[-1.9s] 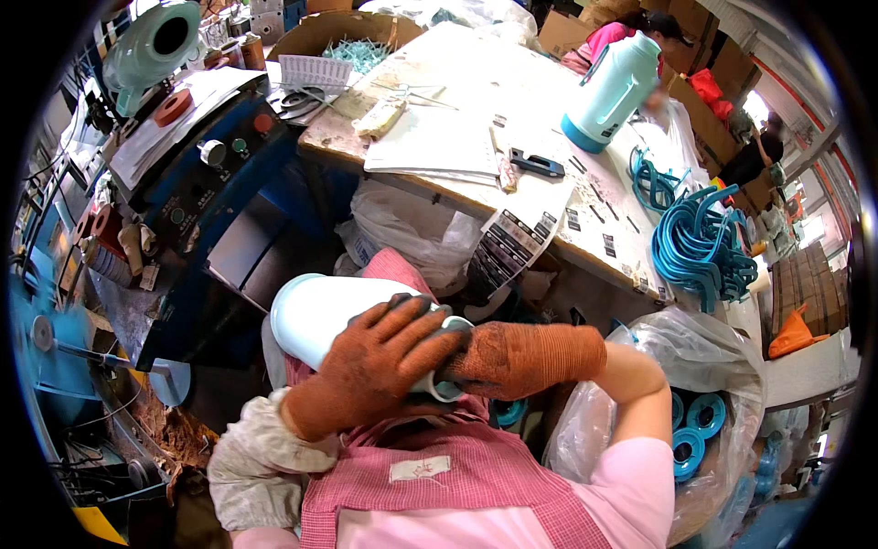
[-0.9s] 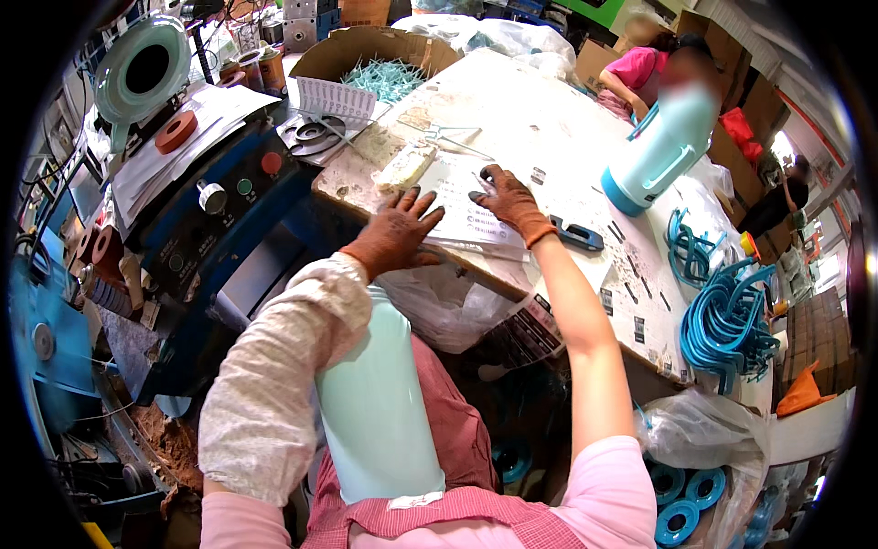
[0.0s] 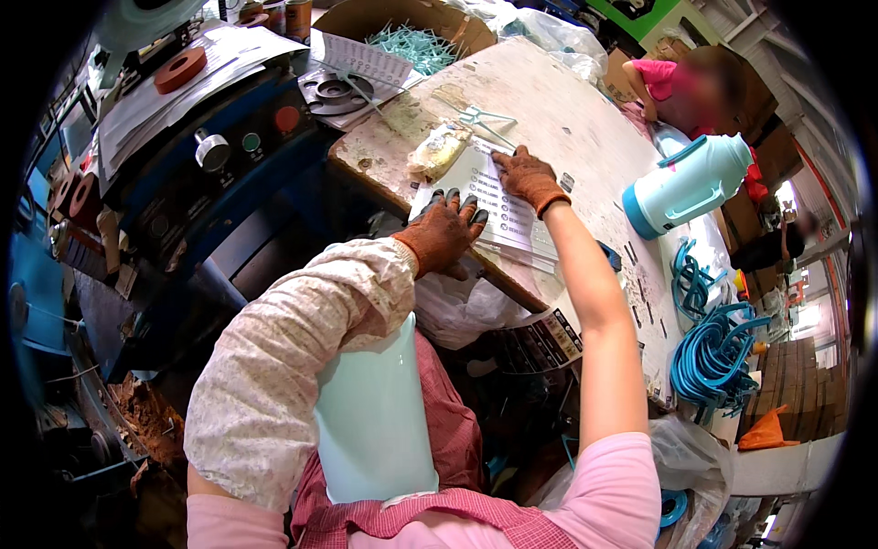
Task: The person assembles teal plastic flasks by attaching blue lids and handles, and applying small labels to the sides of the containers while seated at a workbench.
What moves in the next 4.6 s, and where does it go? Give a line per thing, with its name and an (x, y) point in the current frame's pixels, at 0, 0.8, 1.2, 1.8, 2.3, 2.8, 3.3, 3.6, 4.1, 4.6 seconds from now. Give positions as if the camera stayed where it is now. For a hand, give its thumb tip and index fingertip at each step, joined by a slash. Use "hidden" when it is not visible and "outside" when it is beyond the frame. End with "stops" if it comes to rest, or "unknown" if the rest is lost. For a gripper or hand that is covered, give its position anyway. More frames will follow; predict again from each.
mint plastic flask body: (375, 412) (358, 398) (358, 395) (399, 416) (520, 84) hidden hidden hidden hidden hidden
mint plastic flask body: (144, 19) (144, 19) (144, 19) (144, 19) hidden (344, 375) (349, 374) (349, 374) (355, 392) (345, 364)
small knife with wrapped grip: (499, 162) (409, 412) (415, 413) (568, 198) stops
left hand: (460, 274)/(481, 215) (320, 467)/(325, 370) (312, 463)/(353, 408) (407, 449)/(462, 407) (193, 74)/(182, 68) (424, 488)/(442, 479) (295, 213)/(298, 186) (315, 176)/(318, 150) (273, 225)/(270, 201) (253, 241)/(272, 229)
right hand: (502, 169)/(496, 149) (404, 448)/(383, 424) (413, 450)/(394, 420) (389, 264)/(382, 248) (625, 167)/(665, 132) (239, 95)/(196, 20) unknown

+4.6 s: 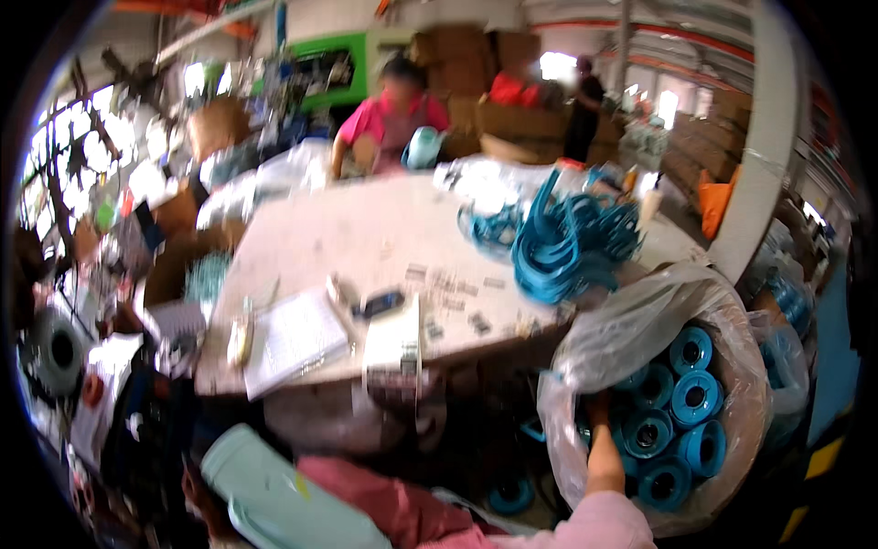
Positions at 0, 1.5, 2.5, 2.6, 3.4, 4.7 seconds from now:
left hand: (190, 460)/(197, 448) (200, 472)/(213, 460) (185, 459)/(186, 430) (183, 462)/(185, 433) (207, 489)/(186, 443) (252, 526)/(234, 508)
right hand: (586, 387)/(601, 373) (595, 387)/(601, 379) (233, 422)/(220, 396) (232, 426)/(217, 398) (219, 434)/(208, 406) (262, 401)/(253, 372)

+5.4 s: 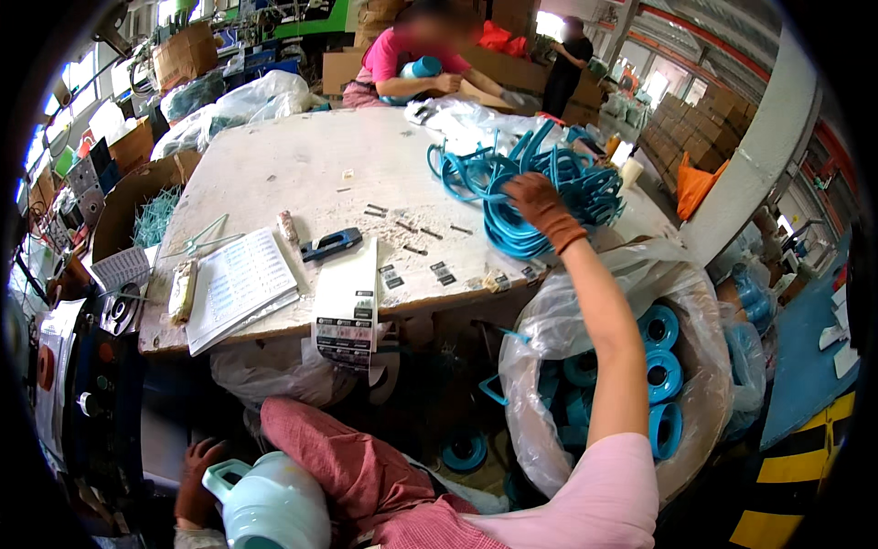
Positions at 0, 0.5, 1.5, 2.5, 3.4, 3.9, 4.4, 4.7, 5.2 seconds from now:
mint plastic flask body: (272, 505) (251, 532) (280, 544) (271, 285) (354, 114) stops
mint plastic flask body: hidden hidden hidden hidden hidden hidden (225, 470) outside outside
blue screw-on base lid: hidden hidden hidden (315, 417) (354, 175) stops
blue carrying handle: (510, 199) (119, 386) (183, 495) (300, 295) (351, 175) (391, 104) (391, 104) hidden hidden
left hand: (226, 472)/(221, 447) (145, 404)/(125, 377) (268, 545)/(258, 533) (177, 481)/(175, 461) outside outside outside/(152, 521) outside outside
right hand: (511, 196)/(506, 192) (220, 347)/(229, 265) (271, 449)/(261, 449) (343, 213)/(330, 195) (242, 461)/(214, 430) outside (264, 443)/(234, 416) outside/(243, 516) (300, 428)/(282, 411)

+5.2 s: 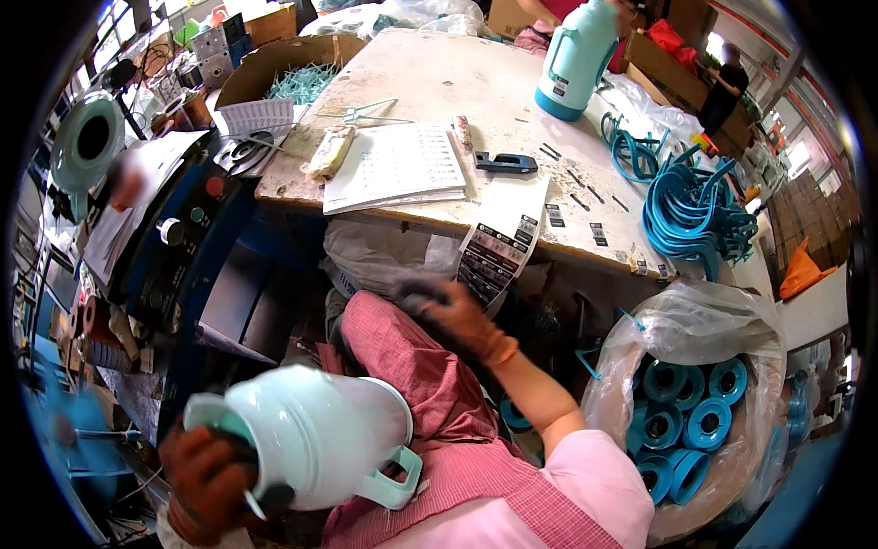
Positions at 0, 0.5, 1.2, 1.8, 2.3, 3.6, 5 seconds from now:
mint plastic flask body: (309, 436) (229, 77) (338, 406) (330, 410) (194, 419) (322, 366) (284, 358)
small black label: hidden (521, 222) (440, 342) (383, 450) hidden hidden hidden
left hand: (265, 493)/(236, 466) (152, 159)/(152, 127) (227, 341)/(241, 324) (236, 346)/(238, 329) (116, 417)/(99, 385) (364, 408)/(299, 321) (260, 391)/(232, 370)
right hand: (414, 308)/(402, 285) (525, 228)/(537, 209) (460, 344)/(449, 327) (385, 447)/(360, 413) (401, 246)/(407, 237) (424, 295)/(416, 295) (453, 127)/(434, 120)

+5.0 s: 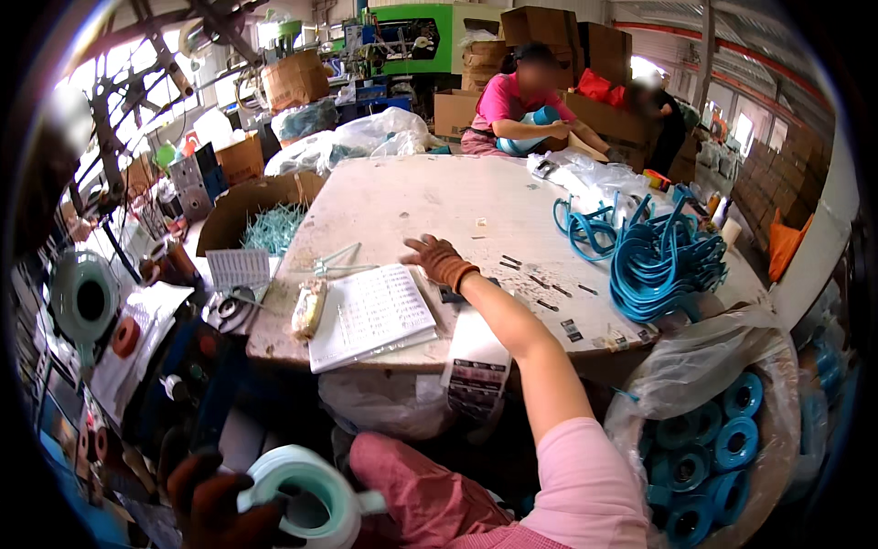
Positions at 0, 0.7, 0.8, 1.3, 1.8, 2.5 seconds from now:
mint plastic flask body: (305, 501) (367, 497) (366, 502) (373, 500) stops
small knife with wrapped grip: hidden (392, 297) (374, 299) (371, 307) (379, 306) (316, 394)
left hand: (288, 529)/(263, 515) (288, 405)/(285, 402) (295, 424)/(289, 416) (359, 373)/(350, 337) (372, 380)/(376, 337) (298, 476)/(271, 410)
right hand: (422, 263)/(403, 260) (389, 315)/(392, 287) (374, 320)/(377, 289) (368, 324)/(367, 301) (376, 314)/(376, 301) (369, 395)/(338, 385)

